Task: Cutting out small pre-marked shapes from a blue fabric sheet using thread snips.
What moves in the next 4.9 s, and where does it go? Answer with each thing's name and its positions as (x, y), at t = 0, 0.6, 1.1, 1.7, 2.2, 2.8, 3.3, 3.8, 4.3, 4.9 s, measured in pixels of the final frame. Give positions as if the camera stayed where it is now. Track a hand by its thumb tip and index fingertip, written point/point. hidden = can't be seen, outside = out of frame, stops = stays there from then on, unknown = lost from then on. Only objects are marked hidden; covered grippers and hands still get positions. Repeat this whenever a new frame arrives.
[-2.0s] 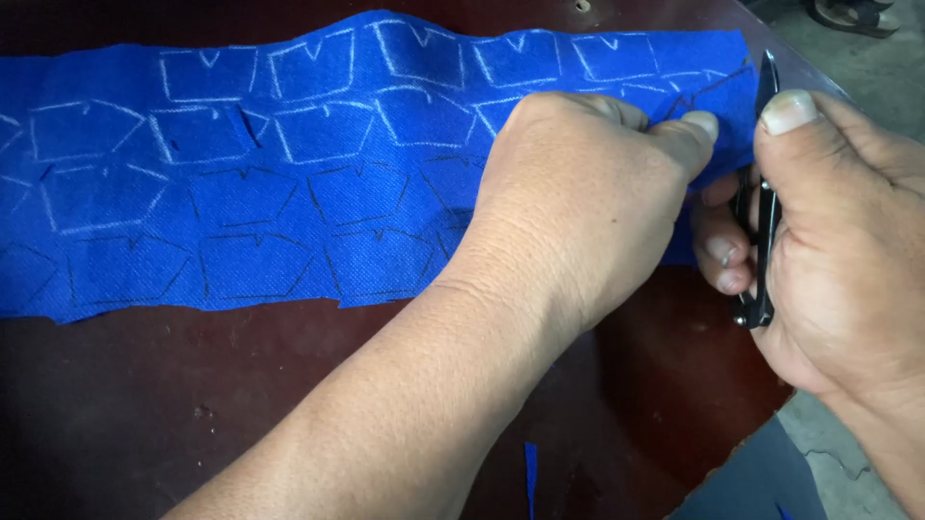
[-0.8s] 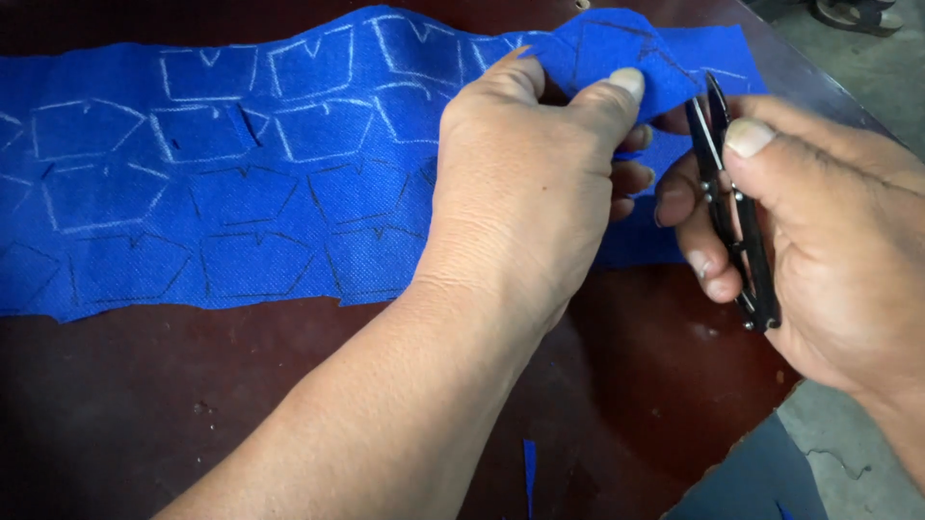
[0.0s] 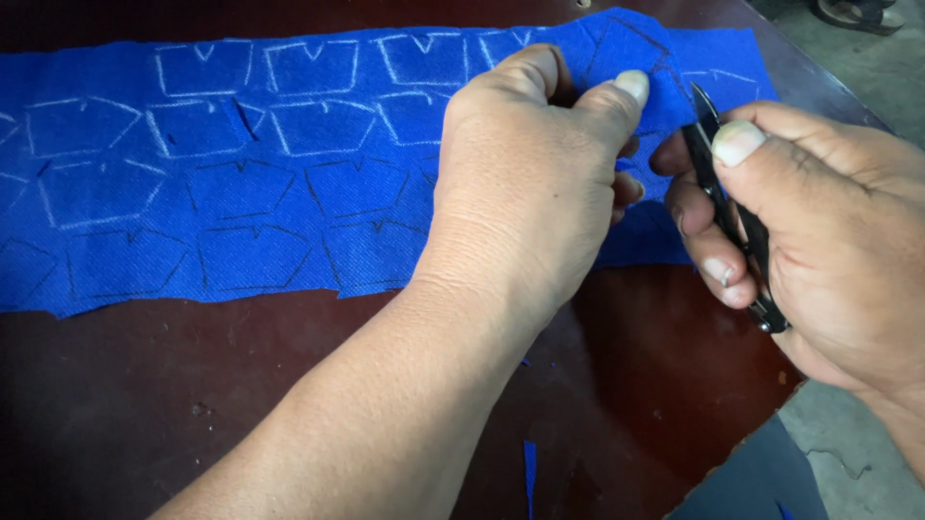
small marked blue fabric piece: (630, 66) (632, 57) (637, 63) (628, 63) (634, 61) (623, 54) (659, 48) (638, 64) (604, 58) (633, 63)
left hand: (640, 75)/(603, 129) (662, 91)/(606, 131) (662, 91)/(608, 128) (656, 93)/(624, 124) (659, 82)/(615, 124) (653, 72)/(607, 110) (684, 80)/(672, 104) (658, 80)/(643, 114) (631, 84)/(623, 106) (642, 96)/(620, 130)
right hand: (719, 130)/(672, 181) (720, 135)/(670, 173) (720, 129)/(682, 178) (731, 125)/(668, 164) (727, 137)/(663, 167) (718, 143)/(674, 185) (741, 124)/(689, 174) (727, 148)/(662, 166) (733, 153)/(669, 139) (742, 136)/(684, 162)

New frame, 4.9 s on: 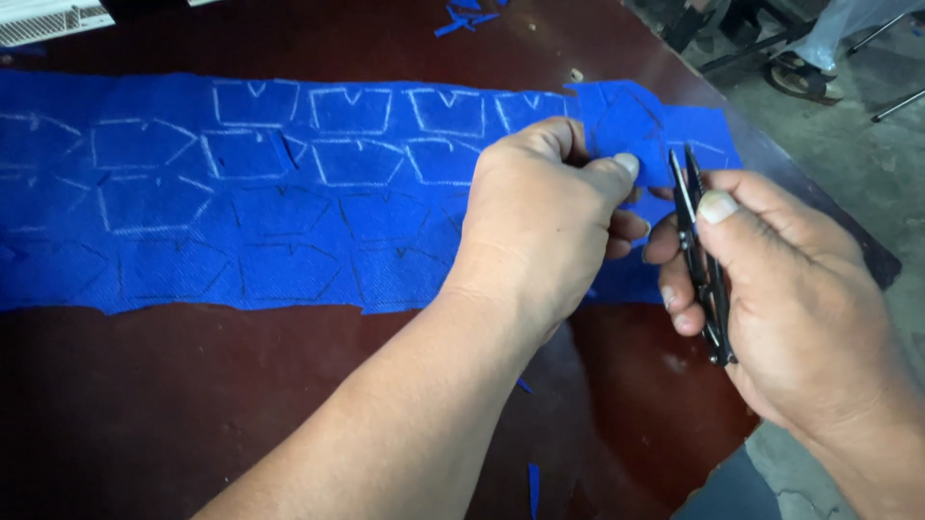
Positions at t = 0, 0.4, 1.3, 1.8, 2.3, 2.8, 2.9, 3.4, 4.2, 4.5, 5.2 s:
black thread snips: (699, 257) (706, 254) (692, 237) (692, 238) (690, 239) (693, 220) (698, 215) (706, 224) (695, 214) (695, 213) (680, 209)
small marked blue fabric piece: (623, 133) (624, 122) (605, 110) (595, 109) (603, 111) (580, 105) (576, 110) (614, 89) (604, 88) (600, 88) (614, 92)
left hand: (629, 159)/(612, 185) (636, 149)/(596, 171) (616, 144)/(579, 150) (611, 142)/(567, 149) (613, 148)/(574, 150) (601, 132)/(557, 143) (598, 136)/(559, 141) (621, 118)/(589, 117) (612, 118)/(583, 119) (607, 118)/(578, 115) (627, 128)/(604, 123)
right hand: (707, 196)/(662, 213) (707, 192)/(663, 212) (688, 176)/(645, 185) (692, 181)/(654, 207) (683, 182)/(651, 222) (688, 159)/(644, 175) (694, 154)/(651, 168) (706, 165)/(650, 182) (695, 155)/(648, 174) (695, 150)/(648, 170) (673, 162)/(648, 191)

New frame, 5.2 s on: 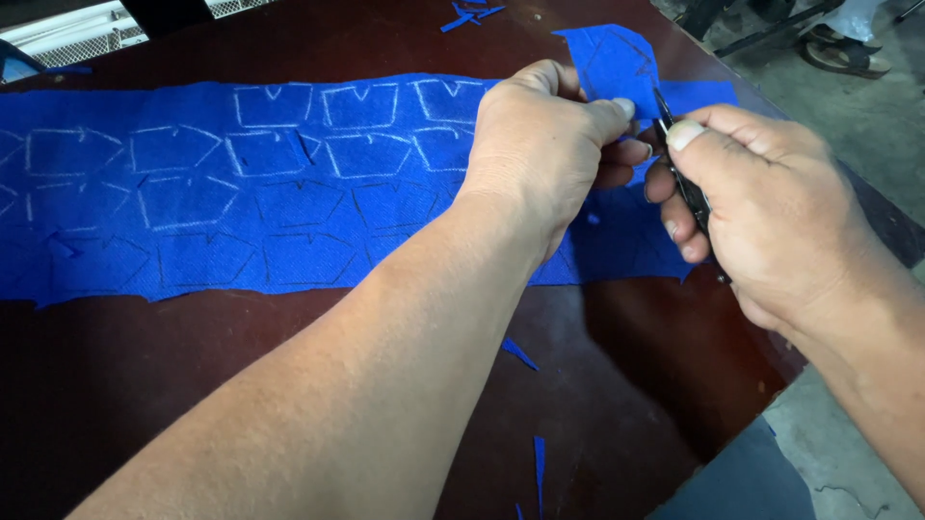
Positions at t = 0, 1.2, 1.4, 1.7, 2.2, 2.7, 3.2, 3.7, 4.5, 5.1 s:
black thread snips: (687, 185) (702, 187) (703, 188) (720, 191) (719, 210) stops
small marked blue fabric piece: (614, 72) (621, 75) (627, 85) (625, 105) (628, 98) (626, 98) (631, 104) (625, 101) stops
left hand: (629, 108)/(605, 103) (628, 119)/(587, 109) (621, 96)/(593, 108) (626, 100)/(600, 107) (630, 99)/(600, 101) (637, 113)/(602, 114) (639, 135)/(613, 117) (633, 135)/(596, 121) stops
right hand: (677, 138)/(653, 168) (693, 134)/(665, 168) (696, 133)/(670, 166) (715, 127)/(678, 148) (714, 146)/(668, 170) (704, 151)/(681, 189) (702, 153)/(686, 188) (708, 150)/(668, 177) (695, 151)/(667, 181) (694, 153)/(664, 179)

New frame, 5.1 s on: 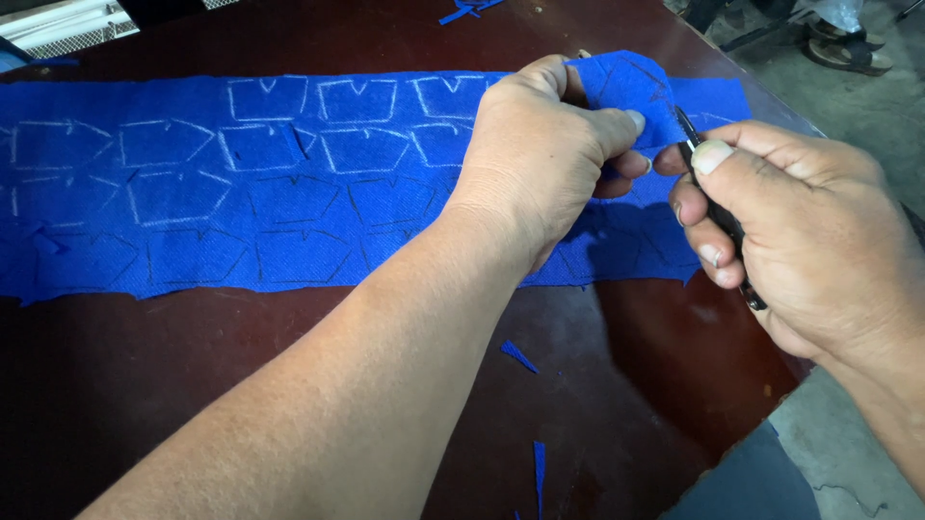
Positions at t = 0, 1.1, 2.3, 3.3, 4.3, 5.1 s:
left hand: (633, 133)/(595, 118) (621, 102)/(605, 109) (648, 113)/(634, 113) (640, 101)/(624, 104) (657, 106)/(619, 110) (659, 116)/(639, 115)
right hand: (699, 149)/(668, 176) (714, 144)/(673, 171) (703, 149)/(687, 194) (703, 147)/(684, 186) (702, 153)/(689, 186) (702, 151)/(679, 183)

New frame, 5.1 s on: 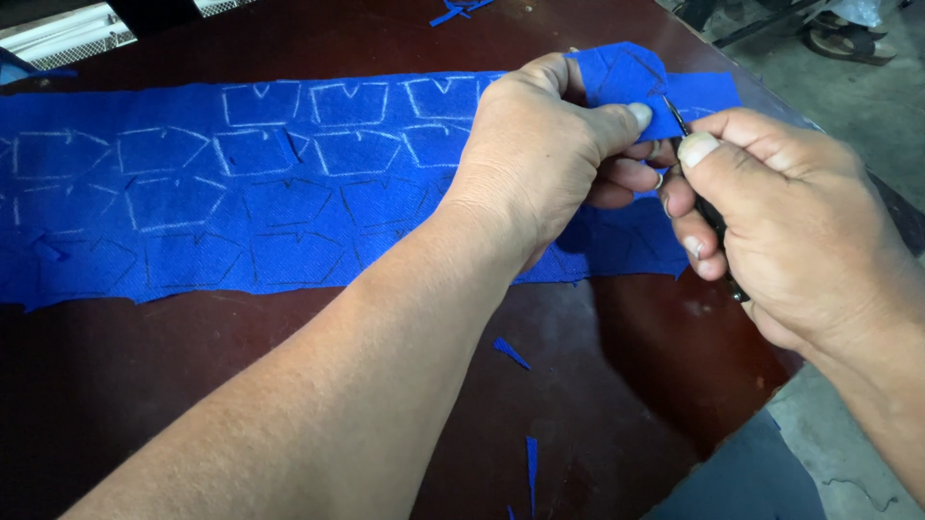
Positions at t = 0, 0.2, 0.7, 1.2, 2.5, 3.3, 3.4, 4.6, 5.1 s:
black thread snips: (704, 201) (709, 198) (702, 203) (702, 204) (714, 199) (734, 190) (725, 196) (700, 202) (710, 197)
small marked blue fabric piece: (626, 90) (613, 86) (619, 75) (641, 77) (624, 81) (630, 96) (630, 107) (641, 105) (641, 117)
left hand: (645, 111)/(626, 110) (640, 106)/(614, 111) (626, 94)/(606, 115) (648, 92)/(612, 104) (636, 88)/(592, 103) (630, 71)/(598, 122) (633, 97)/(615, 117) (636, 110)/(617, 103) (637, 113)/(628, 115)
right hand: (690, 145)/(669, 177) (698, 136)/(665, 162) (688, 144)/(658, 186) (682, 148)/(667, 188) (681, 166)/(667, 151) (717, 162)/(693, 137) (702, 167)/(672, 139) (702, 143)/(653, 152) (717, 128)/(660, 151)

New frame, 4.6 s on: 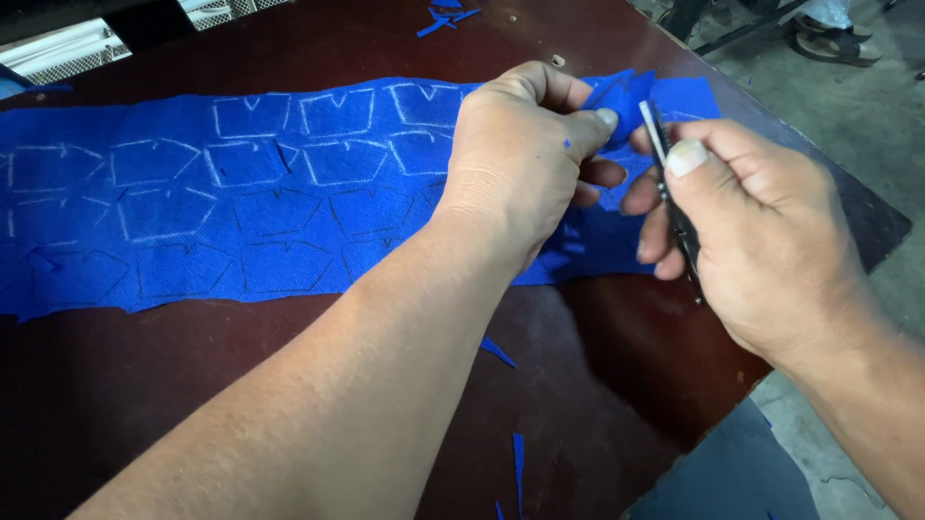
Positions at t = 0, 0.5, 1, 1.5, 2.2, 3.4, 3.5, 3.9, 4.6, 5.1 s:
black thread snips: (675, 204) (685, 199) (680, 199) (680, 202) (684, 196) (702, 190) (703, 191) (693, 195) stops
small marked blue fabric piece: (616, 111) (617, 122) (625, 128) (627, 135) (631, 131) (604, 103) (607, 102) (603, 99) (606, 99) (619, 115)
left hand: (612, 116)/(593, 110) (613, 119)/(604, 121) (621, 123)/(614, 121) (634, 126)/(617, 128) (636, 122)/(621, 130) (606, 107)/(597, 107) (611, 105)/(574, 121) (597, 94)/(569, 127) (600, 82)/(563, 125) (621, 97)/(602, 131)
right hand: (675, 147)/(630, 157) (689, 132)/(637, 155) (675, 136)/(650, 188) (670, 140)/(652, 189) (677, 133)/(656, 162) (705, 124)/(647, 157) (707, 127)/(648, 150) (689, 143)/(650, 186) (659, 138)/(629, 188) (661, 141)/(663, 191)

